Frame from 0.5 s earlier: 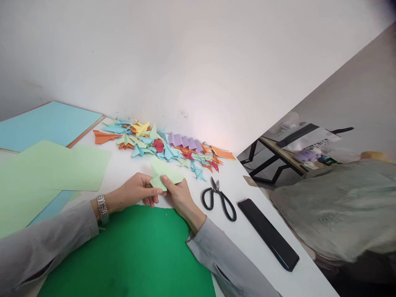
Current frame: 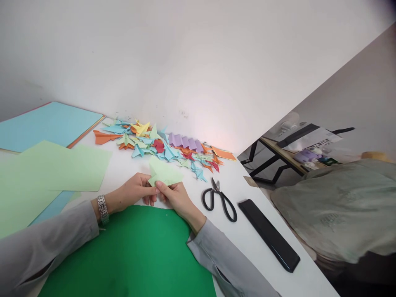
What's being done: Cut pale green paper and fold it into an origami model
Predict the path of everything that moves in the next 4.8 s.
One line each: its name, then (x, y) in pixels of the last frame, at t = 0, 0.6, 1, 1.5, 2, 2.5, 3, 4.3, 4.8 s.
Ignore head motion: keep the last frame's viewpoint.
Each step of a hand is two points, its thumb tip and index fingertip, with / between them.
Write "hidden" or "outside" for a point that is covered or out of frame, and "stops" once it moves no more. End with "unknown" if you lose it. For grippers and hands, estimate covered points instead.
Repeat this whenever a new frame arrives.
folded pale green paper: (165, 173) (167, 172) (167, 172) (167, 171) (167, 172) (164, 174) (163, 176) (160, 181) (159, 179)
left hand: (163, 192)/(159, 195) (163, 189)/(159, 194) (162, 189)/(157, 194) (161, 183)/(155, 192) (160, 179)/(153, 190) (161, 184)/(154, 192) (162, 186)/(156, 195) (160, 184)/(141, 192) (163, 197)/(157, 200)
right hand: (157, 182)/(161, 198) (160, 178)/(168, 199) (159, 180)/(167, 200) (162, 176)/(165, 198) (155, 184)/(161, 198) (156, 188)/(163, 201) (153, 191)/(156, 201) (159, 182)/(160, 198) (160, 179)/(157, 195)

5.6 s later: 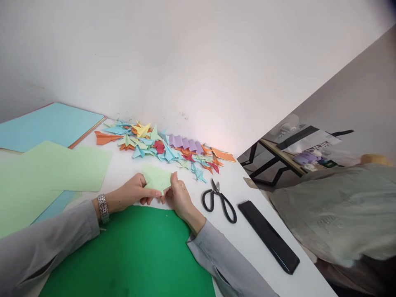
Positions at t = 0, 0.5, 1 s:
folded pale green paper: (158, 179) (161, 179) (165, 174)
right hand: (173, 170)/(164, 200) (159, 183)/(159, 197) (162, 177)/(161, 196)

